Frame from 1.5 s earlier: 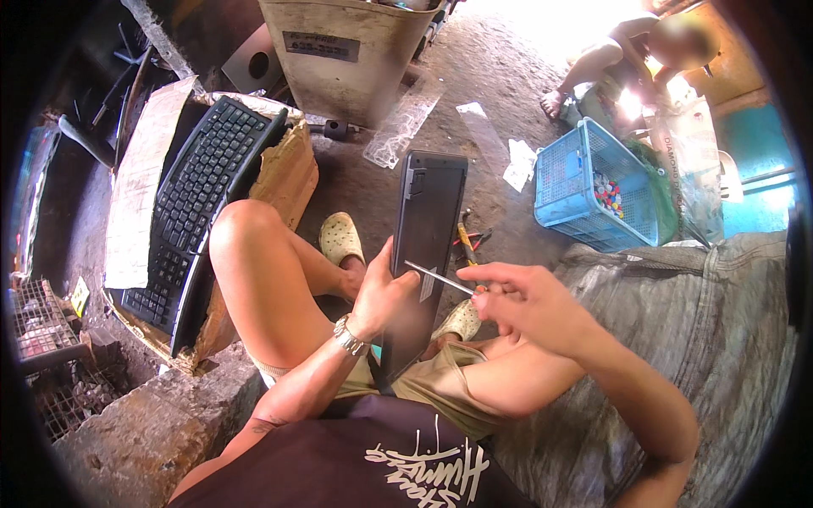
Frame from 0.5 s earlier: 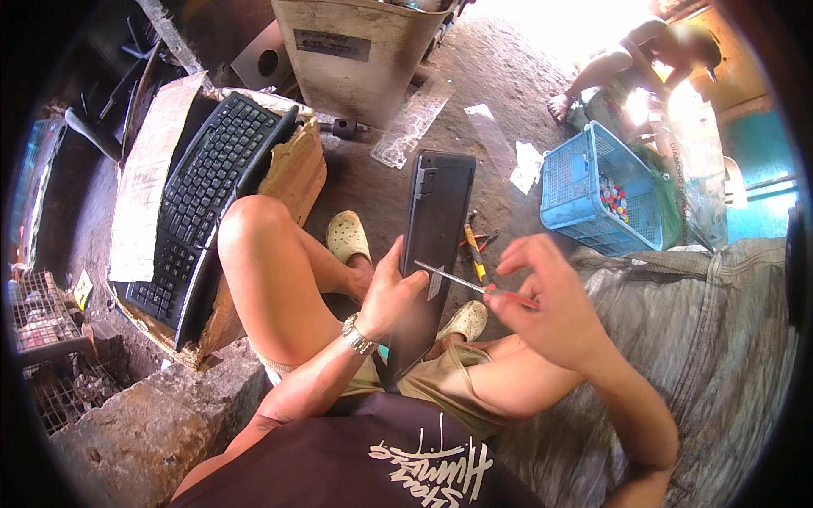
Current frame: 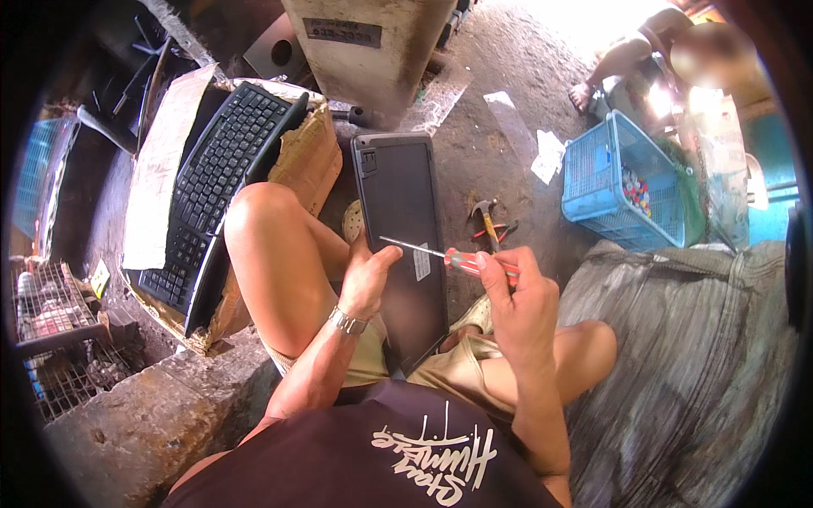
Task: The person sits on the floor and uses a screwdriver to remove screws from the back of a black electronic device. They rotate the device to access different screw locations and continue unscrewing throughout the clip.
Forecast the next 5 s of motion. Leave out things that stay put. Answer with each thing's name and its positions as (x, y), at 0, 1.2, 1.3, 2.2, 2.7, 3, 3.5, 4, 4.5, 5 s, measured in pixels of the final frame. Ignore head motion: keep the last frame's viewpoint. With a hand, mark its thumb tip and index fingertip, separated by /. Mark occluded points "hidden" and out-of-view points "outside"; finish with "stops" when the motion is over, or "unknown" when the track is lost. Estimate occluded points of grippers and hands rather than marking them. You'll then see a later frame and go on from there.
black keyboard with white label: (406, 235) (425, 247) (424, 247) (428, 243) (425, 242) (425, 242) (422, 242) (425, 242) (433, 221) (440, 224)
red-handled screwdriver: (451, 257) (466, 278) (464, 278) (469, 274) (468, 274) (472, 273) (467, 274) (475, 272) (565, 315) (499, 240)
left hand: (398, 251)/(391, 218) (414, 261)/(411, 229) (414, 260)/(411, 228) (417, 257)/(412, 225) (415, 257)/(411, 225) (416, 257)/(413, 225) (413, 256)/(408, 222) (416, 257)/(411, 224) (434, 254)/(413, 203) (437, 255)/(423, 212)
right hand: (479, 262)/(495, 263) (483, 291)/(509, 257) (482, 292)/(509, 256) (483, 298)/(505, 272) (484, 298)/(507, 268) (489, 293)/(513, 265) (487, 300)/(508, 266) (499, 300)/(514, 266) (530, 312)/(562, 273) (491, 281)/(512, 245)

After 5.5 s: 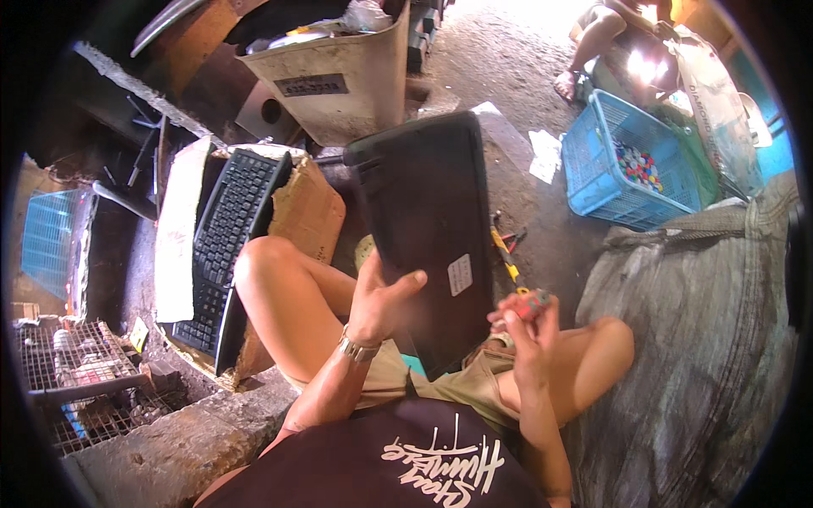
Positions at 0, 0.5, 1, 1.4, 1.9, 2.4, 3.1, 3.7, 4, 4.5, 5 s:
black keyboard with white label: (428, 239) (416, 259) (414, 247) (423, 250) (423, 255) (418, 256) (426, 257) (431, 252) (423, 252) (428, 251) (420, 250)
red-handled screwdriver: (523, 302) (542, 317) (462, 312) (443, 305) (464, 304) (448, 301) (453, 307) (453, 291) (462, 291) (464, 295) (458, 283)
left hand: (416, 264)/(414, 228) (340, 202)/(364, 198) (382, 237)/(387, 227) (390, 241)/(388, 238) (415, 245)/(408, 215) (406, 253)/(406, 214) (413, 257)/(416, 220) (423, 256)/(422, 219) (414, 252)/(413, 216) (418, 252)/(418, 216) (410, 249)/(410, 214)
right hand: (508, 311)/(523, 294) (506, 344)/(522, 314) (475, 347)/(480, 306) (461, 336)/(462, 297) (473, 330)/(477, 302) (463, 324)/(464, 298) (463, 314)/(455, 303) (466, 306)/(452, 289) (477, 292)/(456, 282) (465, 296)/(450, 276) (481, 277)/(454, 270)

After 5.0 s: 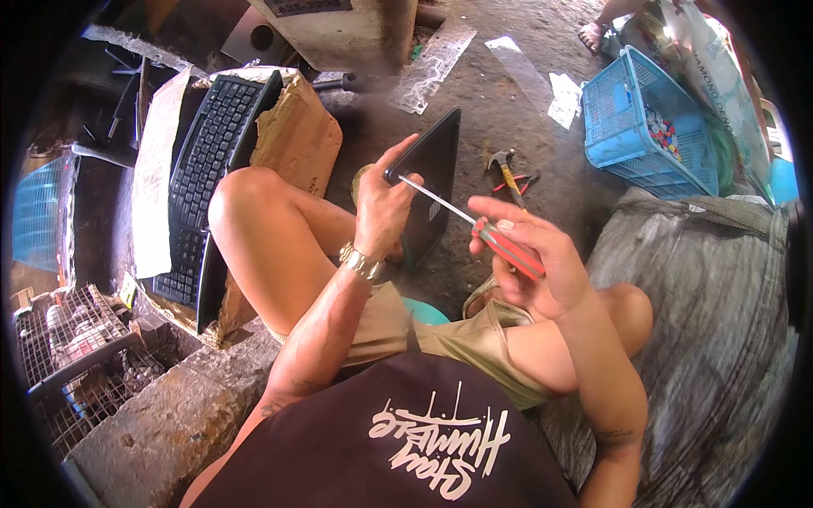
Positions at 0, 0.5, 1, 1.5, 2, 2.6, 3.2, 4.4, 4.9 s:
black keyboard with white label: (429, 183) (436, 184) (421, 185) (418, 183) (408, 184) (409, 182) (411, 181) (413, 182) (420, 182)
red-handled screwdriver: (478, 226) (473, 234) (463, 218) (465, 201) (446, 194) (443, 196) (447, 200) (449, 216) (469, 205)
left hand: (418, 182)/(419, 141) (423, 185)/(422, 145) (409, 179)/(407, 140) (403, 169)/(399, 136) (388, 166)/(381, 135) (383, 166)/(377, 135) (385, 168)/(380, 135) (394, 171)/(387, 136) (405, 170)/(400, 136)
right hand: (507, 222)/(474, 210) (481, 249)/(462, 227) (498, 224)/(466, 214) (490, 207)/(506, 195) (481, 202)/(495, 185) (474, 203)/(486, 181) (475, 210)/(486, 182) (465, 224)/(460, 221) (503, 214)/(515, 190)

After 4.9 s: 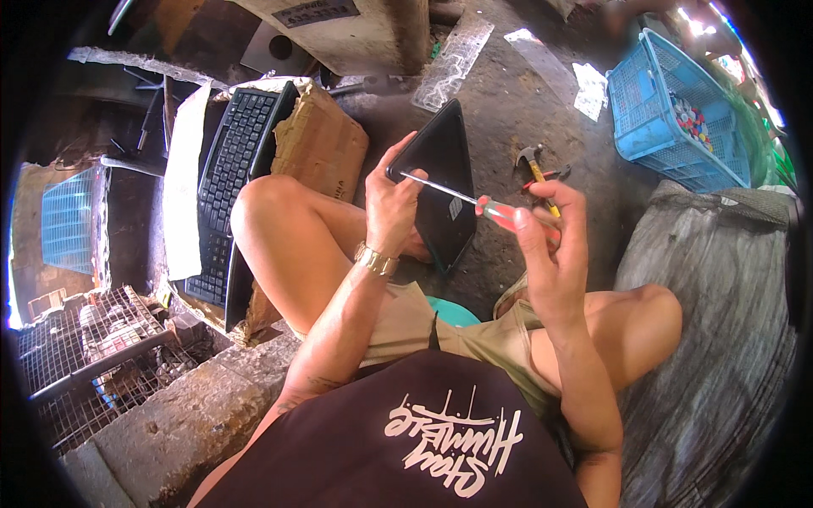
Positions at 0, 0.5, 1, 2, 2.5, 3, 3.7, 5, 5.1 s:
black keyboard with white label: (440, 183) (435, 182) (435, 180) (465, 179) (456, 198) (432, 196) (436, 194) (459, 203) (459, 203)
red-handled screwdriver: (481, 204) (473, 202) (469, 196) (479, 189) (516, 186) (472, 216) (477, 216) (497, 251) (497, 252)
left hand: (424, 171)/(418, 137) (416, 171)/(409, 138) (415, 174)/(409, 141) (449, 192)/(443, 153) (454, 183)/(438, 139) (407, 172)/(402, 166) (417, 171)/(410, 156) (447, 184)/(447, 168) (444, 186)/(444, 168)
right hand: (516, 213)/(529, 187) (501, 220)/(523, 187) (503, 215)/(517, 187) (499, 218)/(504, 176) (526, 208)/(524, 190) (483, 234)/(483, 213) (491, 224)/(477, 214) (509, 236)/(481, 220) (504, 239)/(478, 223)

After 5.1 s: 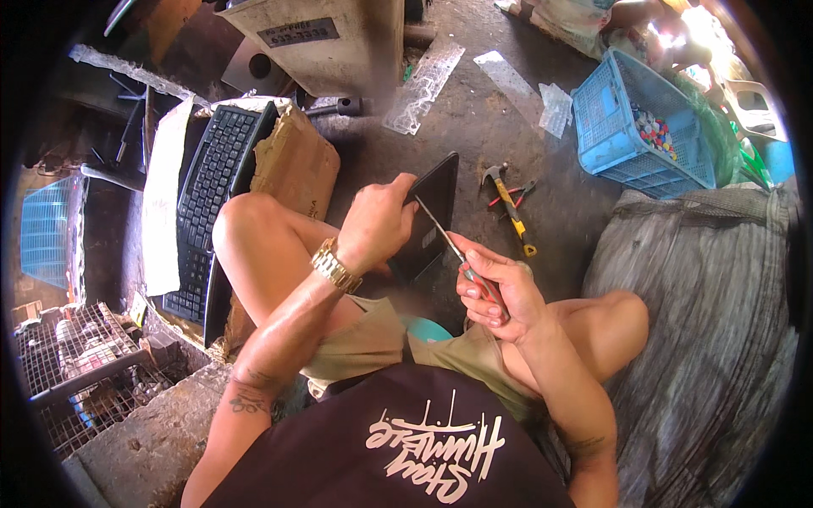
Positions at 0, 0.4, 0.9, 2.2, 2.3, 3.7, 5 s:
black keyboard with white label: (428, 220) (440, 222) (437, 199) (422, 192) (422, 192) (425, 192) (430, 191)
red-handled screwdriver: (465, 264) (478, 255) (476, 245) (458, 214) (453, 214) (466, 211) (463, 216)
left hand: (414, 204)/(414, 187) (425, 213)/(429, 190) (415, 210)/(433, 166) (395, 212)/(414, 166) (395, 214)/(413, 167) (398, 209)/(422, 159) (399, 213)/(426, 159)
right hand: (471, 252)/(446, 239) (487, 271)/(479, 237) (484, 246)/(465, 231) (449, 208)/(434, 202) (447, 213)/(432, 201) (474, 196)/(450, 198) (466, 222)/(451, 192)

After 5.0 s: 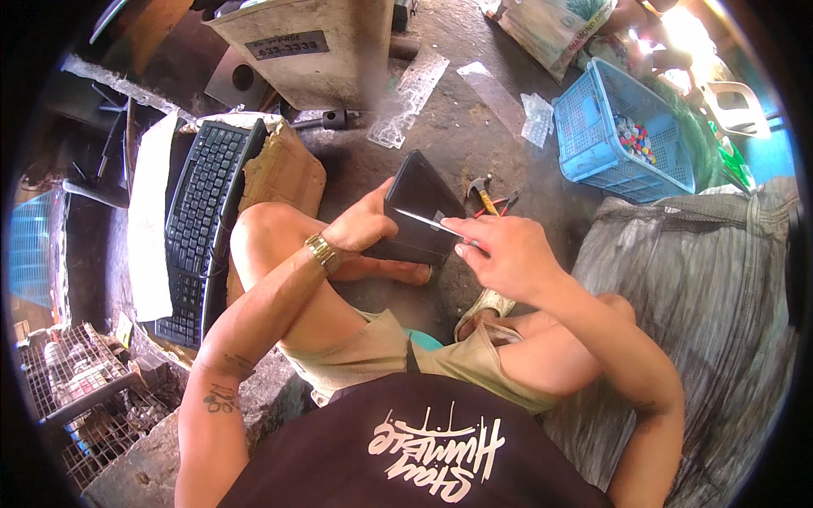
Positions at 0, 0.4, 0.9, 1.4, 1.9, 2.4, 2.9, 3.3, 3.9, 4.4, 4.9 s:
red-handled screwdriver: (460, 236) (458, 235) (457, 235) (456, 245) (470, 252) (456, 240) (464, 242) (472, 220) (468, 200) (462, 210) (454, 212)
left hand: (394, 233)/(418, 177) (396, 235)/(423, 178) (399, 238)/(429, 184) (399, 247)/(431, 188) (400, 244)/(431, 184) (400, 242)/(431, 185) (400, 237)/(430, 181) (398, 225)/(416, 173) (395, 212)/(399, 178) (404, 208)/(400, 174) (403, 210)/(401, 173)
right hand: (463, 242)/(448, 213) (461, 246)/(452, 230) (464, 248)/(452, 231) (469, 256)/(453, 234) (478, 253)/(460, 244) (470, 259)/(448, 233) (473, 252)/(456, 223) (503, 208)/(481, 194) (503, 210)/(495, 193) (496, 218)/(483, 206) (480, 237)/(471, 220)

